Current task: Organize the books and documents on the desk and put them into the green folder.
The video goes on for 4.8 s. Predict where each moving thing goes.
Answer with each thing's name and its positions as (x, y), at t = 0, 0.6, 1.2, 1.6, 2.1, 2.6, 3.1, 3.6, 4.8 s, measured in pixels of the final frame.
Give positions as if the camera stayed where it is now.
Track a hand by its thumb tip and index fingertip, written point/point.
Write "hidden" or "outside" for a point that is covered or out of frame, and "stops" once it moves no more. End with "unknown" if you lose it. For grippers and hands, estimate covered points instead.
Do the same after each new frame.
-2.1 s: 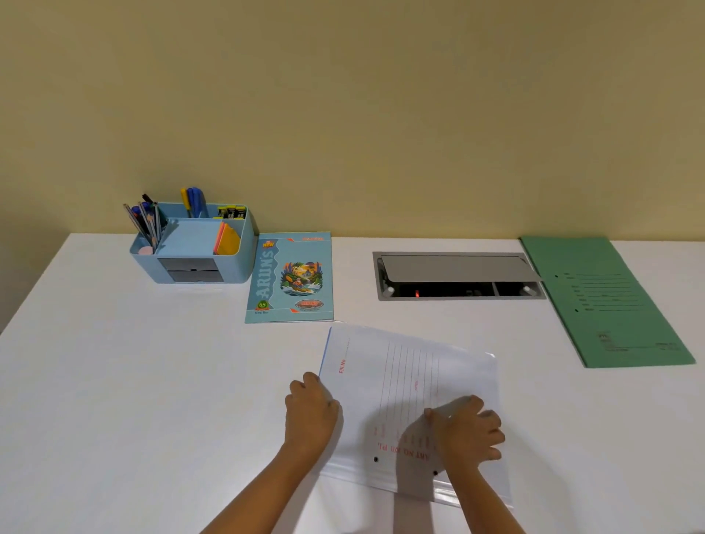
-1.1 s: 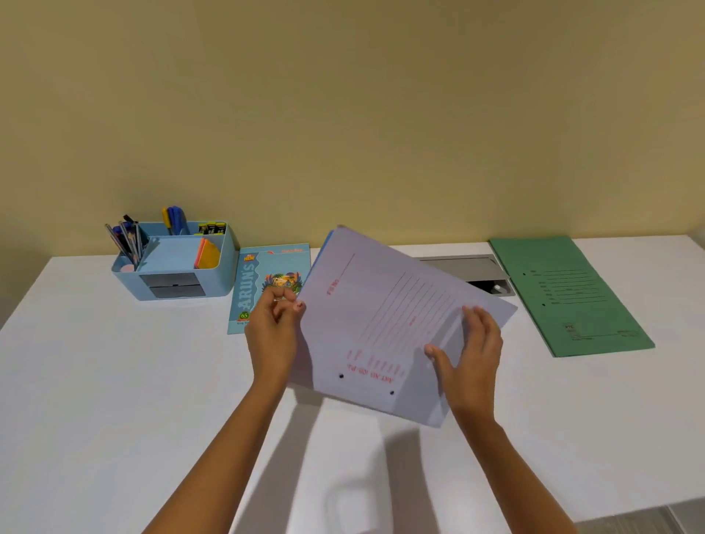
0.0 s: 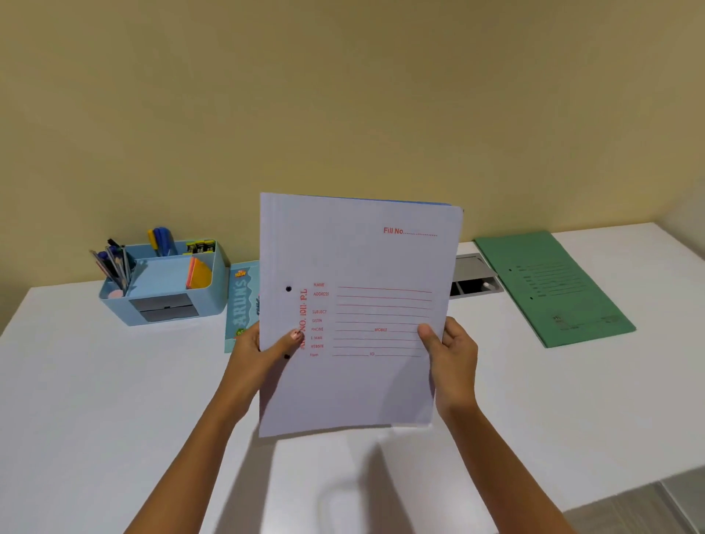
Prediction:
white paper files with red print: (355, 314) (395, 333) (437, 321) (436, 331) (451, 335) (434, 352) (409, 332) (399, 344) hidden
green folder: (549, 285) (549, 285) (549, 285) (556, 285) (527, 251) (471, 312) (456, 312) (450, 337) (380, 308)
left hand: (298, 330)/(292, 319) (357, 330)/(340, 317) (407, 322)/(388, 311) (413, 331)/(391, 321) (429, 333)/(408, 323) (436, 330)/(426, 330) (444, 343)/(418, 343) (426, 348)/(395, 330) (334, 325)/(304, 293)
right hand: (421, 325)/(420, 318) (507, 327)/(503, 325) (535, 332)/(548, 315) (557, 332)/(556, 312) (586, 300)/(578, 292) (501, 422)/(485, 378) (463, 402)/(458, 385) (517, 332)/(529, 326) (441, 315)/(459, 283)

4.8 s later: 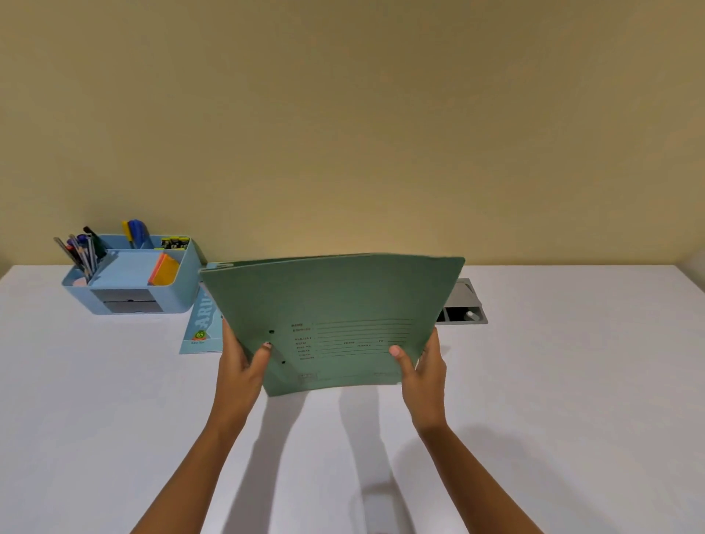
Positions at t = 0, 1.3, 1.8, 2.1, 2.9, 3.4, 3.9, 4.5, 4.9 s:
green folder: (336, 328) (346, 343) (349, 345) (350, 337) (429, 313) (517, 347) (596, 347) (555, 330) (546, 324)
left hand: (269, 343)/(246, 305) (259, 339)/(257, 314) (276, 372)/(273, 347) (276, 386)/(278, 363) (356, 381)/(371, 370) (441, 387)/(442, 381) (492, 386)/(491, 372) (497, 384)/(487, 351) (518, 371)/(513, 343)
right hand: (393, 345)/(412, 314) (415, 352)/(421, 327) (406, 387)/(404, 362) (403, 395)/(398, 375) (438, 401)/(447, 378) (525, 414)/(533, 395) (605, 406)/(610, 391) (577, 379)/(578, 369) (573, 365)/(580, 375)

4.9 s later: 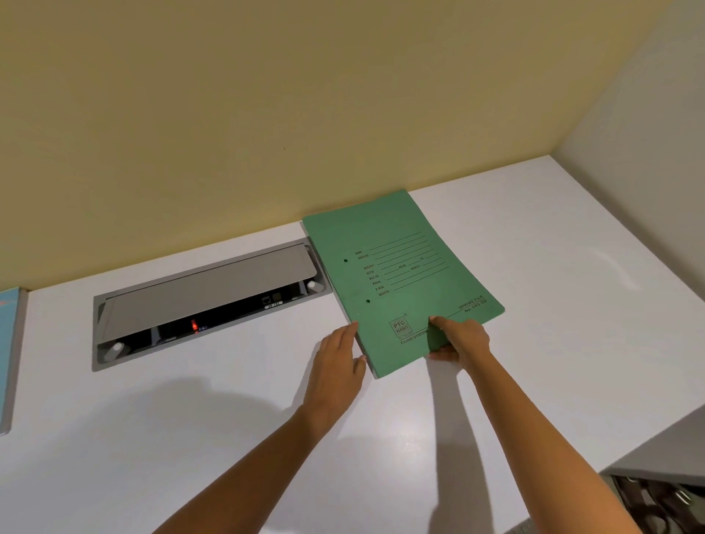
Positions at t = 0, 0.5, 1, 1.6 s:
left hand: (362, 350)/(354, 316) (376, 351)/(354, 310) (379, 360)/(348, 314) (363, 356)/(348, 316)
right hand: (432, 317)/(443, 325) (470, 311)/(495, 305) (453, 311)/(471, 286) (436, 332)/(449, 312)

